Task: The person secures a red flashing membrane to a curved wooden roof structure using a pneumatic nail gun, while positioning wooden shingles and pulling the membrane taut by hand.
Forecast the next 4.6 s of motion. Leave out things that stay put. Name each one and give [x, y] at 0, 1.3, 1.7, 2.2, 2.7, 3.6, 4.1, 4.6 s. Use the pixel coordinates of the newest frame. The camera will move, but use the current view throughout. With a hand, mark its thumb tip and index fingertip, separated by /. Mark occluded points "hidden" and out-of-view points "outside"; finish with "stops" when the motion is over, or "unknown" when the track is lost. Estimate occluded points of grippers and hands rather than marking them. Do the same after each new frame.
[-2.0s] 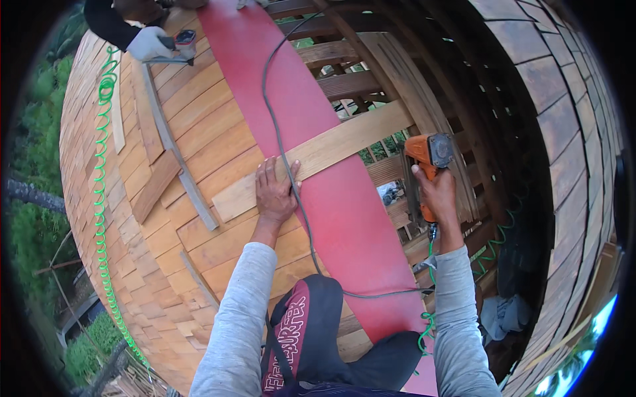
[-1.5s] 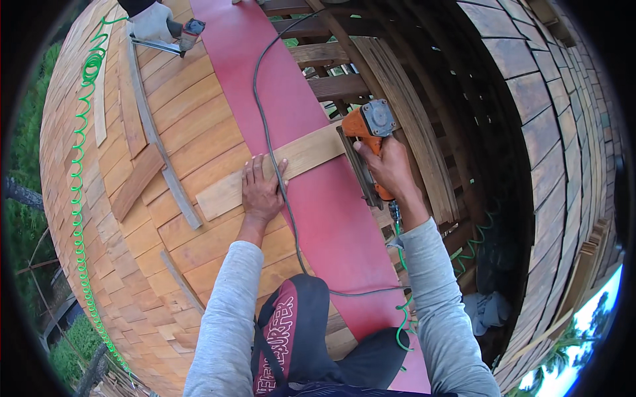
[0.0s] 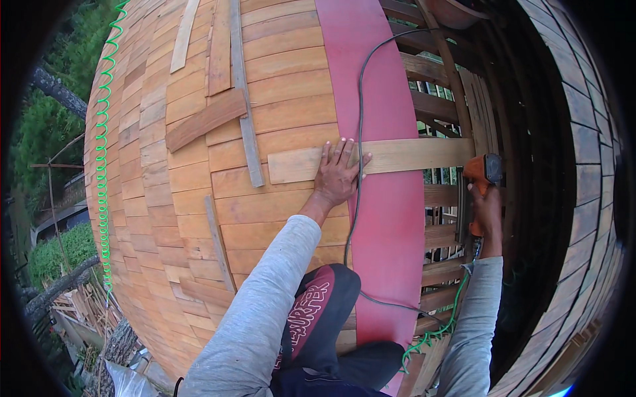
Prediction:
orange pneumatic nail gun: [481, 184] [435, 248] [436, 249] [441, 237] [438, 237] [421, 235] [413, 225] [410, 219]
long pale wooden shingle: [376, 158] [380, 151] [379, 152] [373, 152] [380, 153] [392, 161] [390, 147] [383, 146]
left hand: [364, 172]/[370, 152] [362, 167]/[367, 147] [362, 167]/[369, 148] [363, 165]/[369, 145] [361, 168]/[365, 147] [353, 176]/[352, 151] [356, 173]/[353, 143] [337, 154]/[353, 145]
right hand: [469, 187]/[475, 184] [425, 257]/[444, 240] [423, 256]/[432, 253] [424, 244]/[431, 251] [425, 246]/[431, 241] [417, 248]/[438, 223] [411, 242]/[436, 222] [412, 243]/[432, 223]

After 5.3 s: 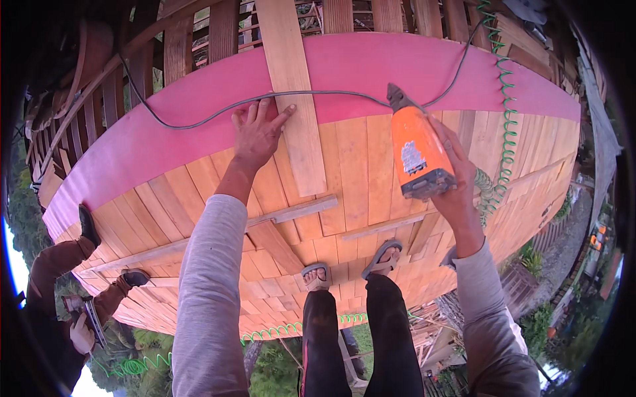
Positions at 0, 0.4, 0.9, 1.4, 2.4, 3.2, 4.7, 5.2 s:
orange pneumatic nail gun: [419, 151] [336, 224] [324, 219] [321, 222] [321, 224] [312, 227] [308, 226] [321, 225]
long pale wooden shingle: [292, 87] [297, 93] [285, 81] [288, 82] [288, 93] [294, 99] [304, 142] [304, 142]
left hand: [285, 128]/[294, 106] [279, 133]/[296, 104] [271, 116]/[276, 98] [277, 27]/[251, 29] [277, 26]/[263, 33] [281, 22]/[270, 27] [238, 39]/[232, 42] [225, 243]/[235, 249]
right hand: [414, 165]/[427, 115] [345, 233]/[338, 199] [336, 226]/[333, 195] [331, 231]/[331, 200] [333, 233]/[333, 200] [325, 234]/[323, 203] [318, 231]/[322, 199] [328, 238]/[333, 203]

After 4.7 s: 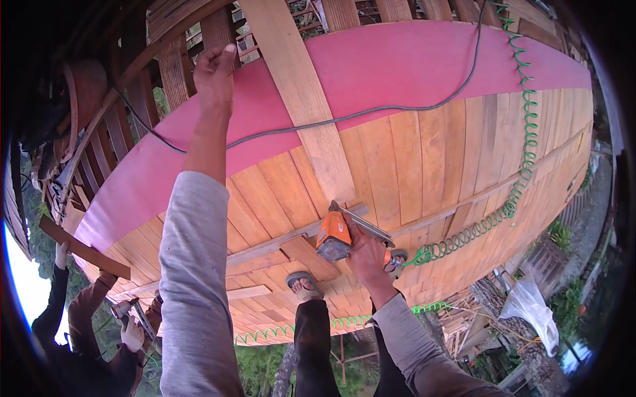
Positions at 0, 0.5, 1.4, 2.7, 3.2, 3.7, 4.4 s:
orange pneumatic nail gun: [340, 236] [353, 234] [360, 296] [362, 295] [354, 301] stops
left hand: [236, 50]/[230, 53] [256, 258]/[266, 262] [316, 253]/[318, 262] [305, 254]/[310, 260] [280, 252]/[270, 261] [245, 172]/[216, 194] [251, 174]/[218, 194]
right hand: [350, 240]/[352, 207] [361, 246]/[364, 211] [365, 304]/[369, 280] [371, 305]/[370, 281] [366, 309]/[360, 287] stops

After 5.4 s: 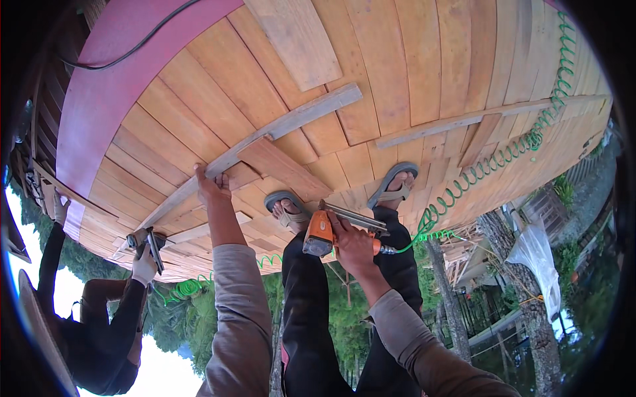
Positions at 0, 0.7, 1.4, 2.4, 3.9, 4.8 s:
orange pneumatic nail gun: [326, 231] [325, 217] [333, 217] [329, 215] [322, 215] [330, 215]
long grey wooden batten: [214, 169] [221, 165] [210, 174] [207, 150] [231, 137] [226, 145]
left hand: [196, 164]/[214, 172] [198, 159]/[215, 167] [204, 158]/[216, 167] [201, 139]/[206, 149] [306, 113]/[289, 99] [280, 123]/[264, 114]
right hand: [339, 238]/[335, 209] [339, 224]/[337, 195] [345, 224]/[340, 196] [340, 226]/[333, 196] [327, 219]/[328, 190] [335, 219]/[339, 188]

